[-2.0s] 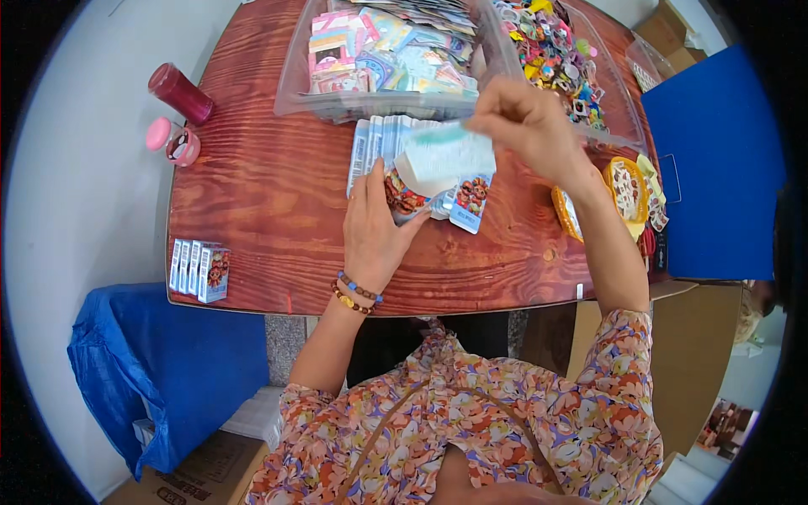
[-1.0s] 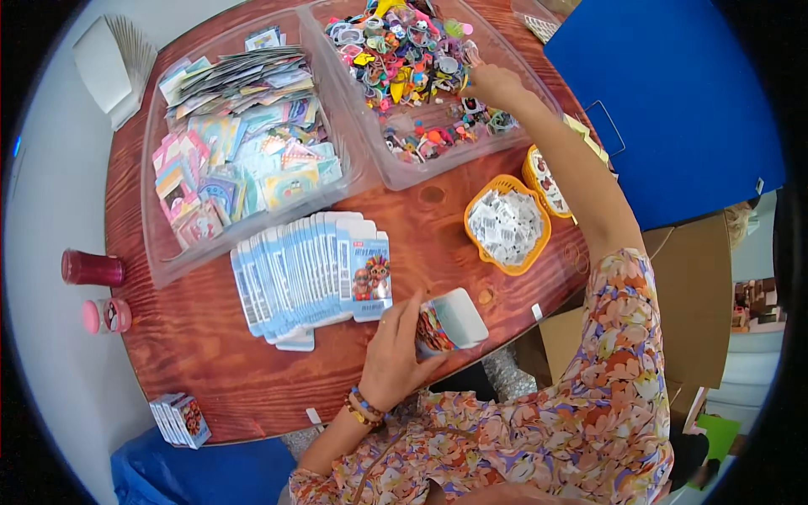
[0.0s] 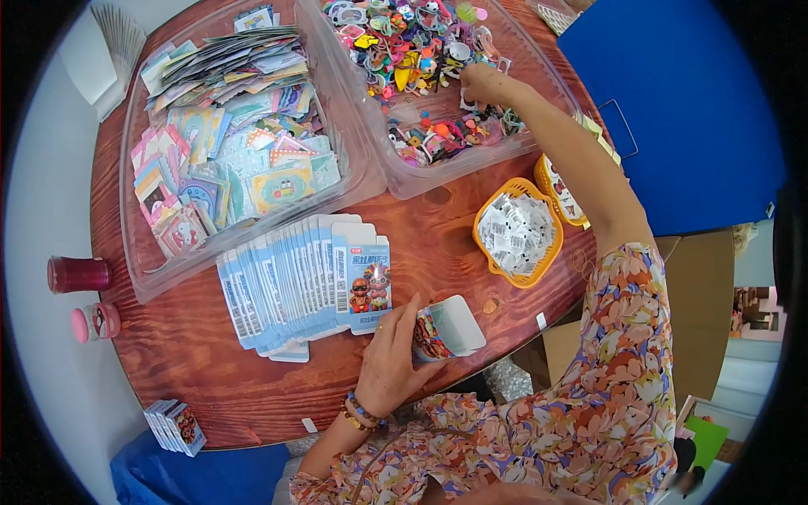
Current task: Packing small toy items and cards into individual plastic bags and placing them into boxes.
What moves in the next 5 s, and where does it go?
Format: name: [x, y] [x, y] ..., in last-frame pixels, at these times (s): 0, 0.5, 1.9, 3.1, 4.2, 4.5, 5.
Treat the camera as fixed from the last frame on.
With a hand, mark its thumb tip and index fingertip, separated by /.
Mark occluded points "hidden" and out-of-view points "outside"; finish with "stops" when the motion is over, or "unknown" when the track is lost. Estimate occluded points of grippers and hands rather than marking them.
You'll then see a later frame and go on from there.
blue cartoon-printed box: [442, 331] [437, 271] [439, 338] [464, 301] [458, 313] [441, 323] [442, 322]
small white plastic toy: [470, 101] [492, 201] hidden hidden hidden hidden hidden
small white-edged sticker: hidden hidden hidden hidden hidden [571, 161] [461, 321]
left hand: [441, 359]/[417, 294] [454, 308]/[403, 253] [452, 360]/[419, 318] [464, 329]/[439, 286] [467, 338]/[438, 297] [453, 346]/[420, 306] [455, 339]/[419, 307]
right hand: [467, 98]/[469, 93] [484, 203]/[478, 203] [488, 215]/[495, 204] [527, 212]/[524, 212] [546, 169]/[555, 166] [572, 155]/[569, 153] [475, 313]/[478, 306]

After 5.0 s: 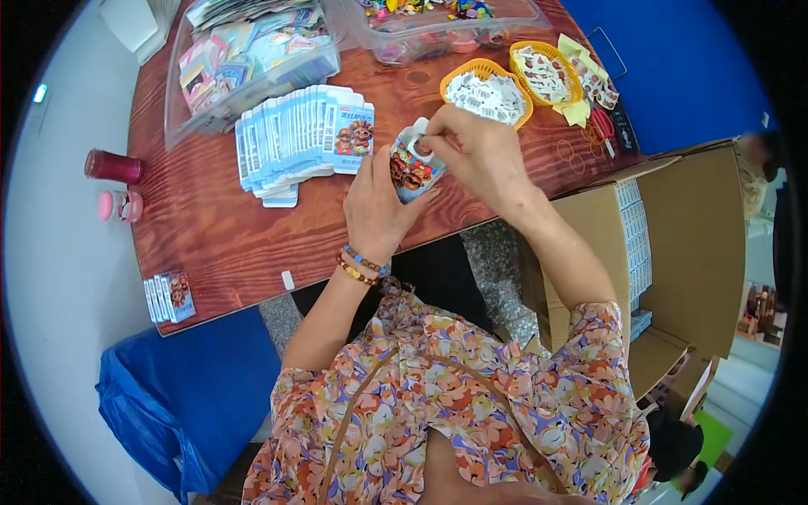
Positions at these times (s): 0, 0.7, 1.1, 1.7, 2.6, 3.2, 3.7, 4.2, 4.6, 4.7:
blue cartoon-printed box: [413, 168] [387, 181] [386, 210] [386, 233] [385, 241] [387, 242] [191, 288] [182, 294] stops
blue cartoon-printed box: [352, 136] [352, 136] [352, 136] [352, 136] [352, 136] [352, 136] [352, 136] [355, 141] [349, 201] [365, 219]
left hand: [429, 192]/[390, 148] [384, 192]/[347, 157] [369, 216]/[359, 181] [372, 237]/[361, 203] [372, 243]/[359, 201] [371, 241]/[369, 210] [195, 287]/[173, 269] [195, 282]/[172, 270] [346, 210]/[343, 188] [353, 222]/[352, 197]
right hand: [433, 140]/[435, 134] [404, 176]/[404, 138] [409, 191]/[398, 175] [399, 198]/[384, 192] [405, 214]/[390, 202] [409, 220]/[390, 204] [365, 205]/[352, 195] [365, 173]/[354, 138] [382, 234]/[363, 221] [388, 211]/[374, 192]

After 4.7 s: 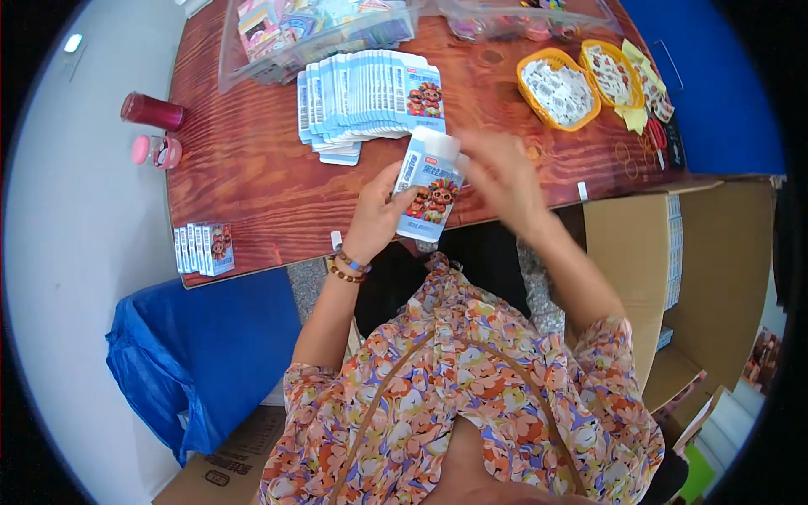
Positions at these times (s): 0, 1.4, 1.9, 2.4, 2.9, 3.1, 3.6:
blue cartoon-printed box: [429, 187] [441, 196] [444, 212] [452, 215] [454, 216] stops
left hand: [416, 188]/[416, 163] [430, 197]/[418, 151] [433, 210]/[424, 169] [446, 213]/[428, 167] [451, 215]/[431, 157] [450, 215]/[440, 164] [454, 219]/[447, 170]
right hand: [456, 182]/[445, 160] [453, 173]/[455, 156] [449, 152]/[445, 154] [466, 177]/[451, 169] [470, 181]/[452, 166] [474, 184]/[458, 165] [478, 185]/[464, 176]

